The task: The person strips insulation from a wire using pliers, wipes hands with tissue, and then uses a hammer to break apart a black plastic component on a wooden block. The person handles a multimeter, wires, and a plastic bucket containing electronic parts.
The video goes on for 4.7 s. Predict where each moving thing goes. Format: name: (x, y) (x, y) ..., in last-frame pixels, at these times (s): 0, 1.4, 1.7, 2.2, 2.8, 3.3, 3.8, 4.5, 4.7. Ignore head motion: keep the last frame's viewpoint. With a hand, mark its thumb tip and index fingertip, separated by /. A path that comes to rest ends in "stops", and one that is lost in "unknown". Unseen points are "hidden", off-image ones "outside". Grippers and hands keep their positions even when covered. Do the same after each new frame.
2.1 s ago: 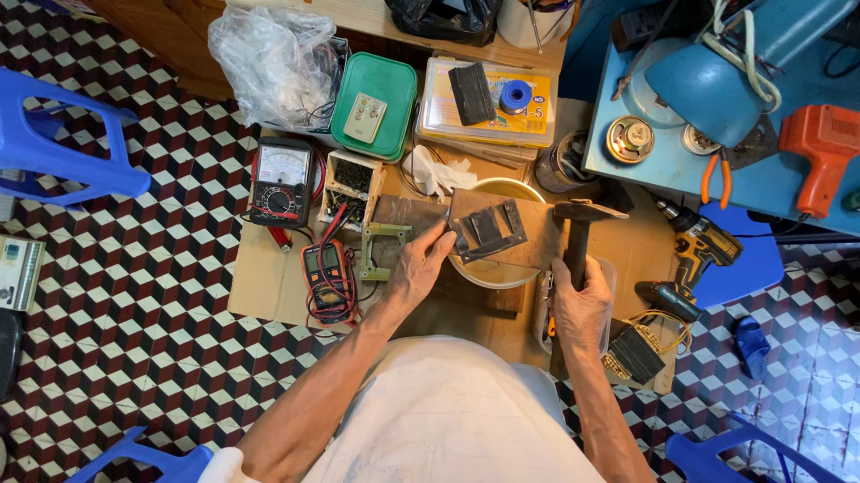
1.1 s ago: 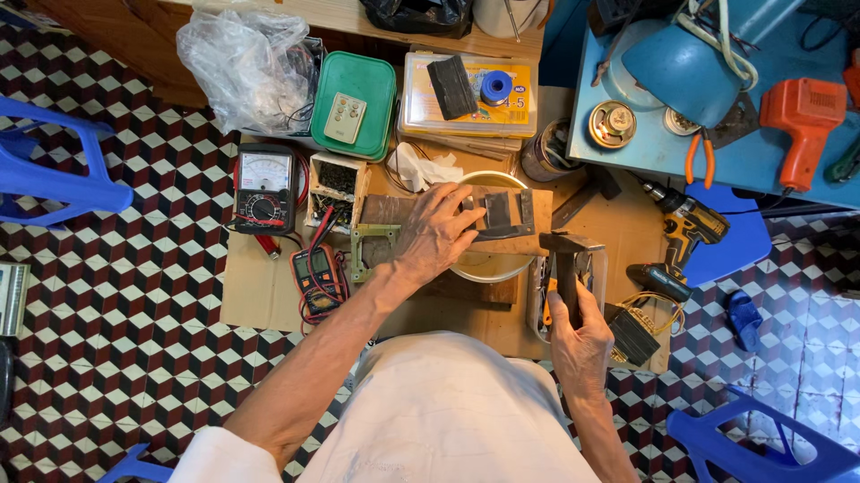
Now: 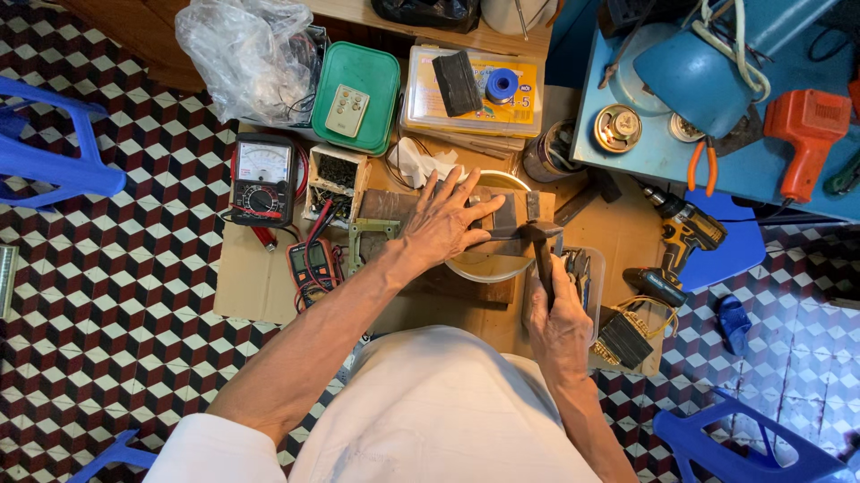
hammer with dark handle: (543, 256) (517, 250) (514, 250) (506, 252) (553, 259) (563, 261) (588, 286) (568, 258) (554, 240)
left hand: (488, 241)/(502, 199) (470, 245)/(498, 197) (471, 246)/(498, 197) (470, 245)/(498, 197) (471, 248)/(498, 199) (490, 245)/(494, 186) (490, 196)/(480, 187) (489, 259)/(484, 239) (491, 258)/(492, 216)
right hand: (542, 282)/(556, 249) (514, 279)/(526, 250) (514, 280)/(525, 251) (509, 287)/(517, 260) (546, 289)/(560, 257) (555, 290)/(568, 260) (575, 312)/(591, 287) (556, 286)/(572, 258) (545, 275)/(563, 244)

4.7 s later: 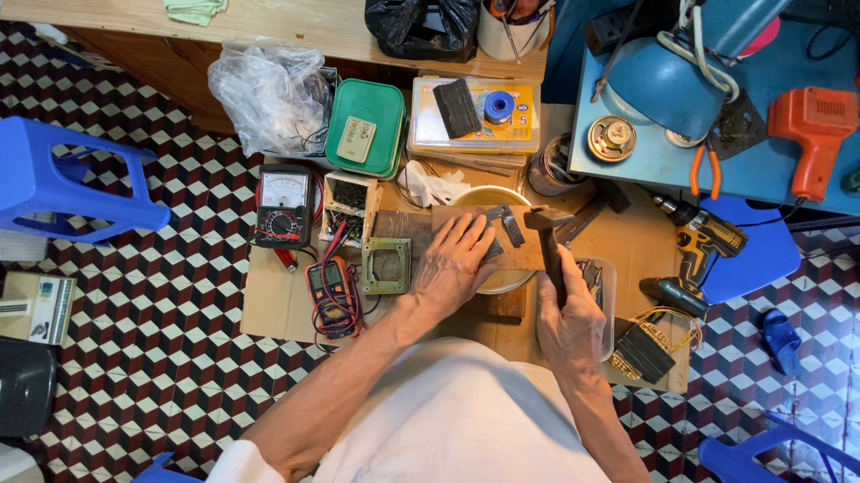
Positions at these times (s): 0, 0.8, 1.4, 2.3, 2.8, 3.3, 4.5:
hammer with dark handle: (550, 246) (528, 228) (523, 235) (542, 238) (541, 249) (533, 244) (528, 251)
flat black rectangular component: (490, 232) (491, 230) (489, 234) (492, 247) stops
left hand: (492, 267)/(490, 226) (487, 267)/(488, 232) (486, 265)/(487, 232) (478, 274)/(488, 246) stops
right hand: (543, 280)/(559, 249) (524, 262)/(539, 227) (522, 269)/(532, 238) (536, 274)/(548, 241) (535, 276)/(548, 245) (530, 276)/(542, 248) (530, 275)/(539, 249)

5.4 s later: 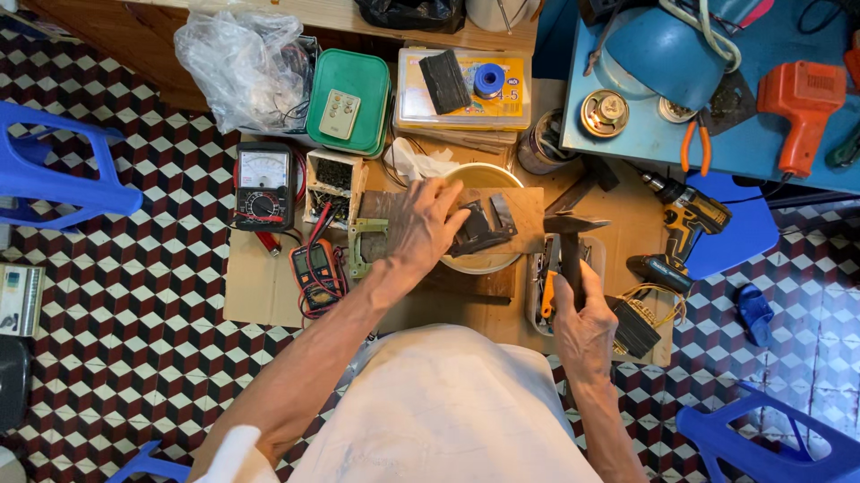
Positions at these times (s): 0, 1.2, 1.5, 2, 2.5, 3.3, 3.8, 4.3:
hammer with dark handle: (570, 252) (526, 236) (524, 247) (527, 229) (517, 222) (517, 222) (509, 212) (540, 224)
left hand: (468, 215)/(461, 186) (474, 254)/(482, 227) (472, 252)/(481, 226) stops
right hand: (558, 280)/(568, 258) (525, 274)/(533, 242) (524, 276)/(531, 246) (526, 262)/(533, 233) (512, 252)/(520, 228) (516, 253)/(526, 226) (507, 237)/(515, 210) (536, 252)/(545, 230)

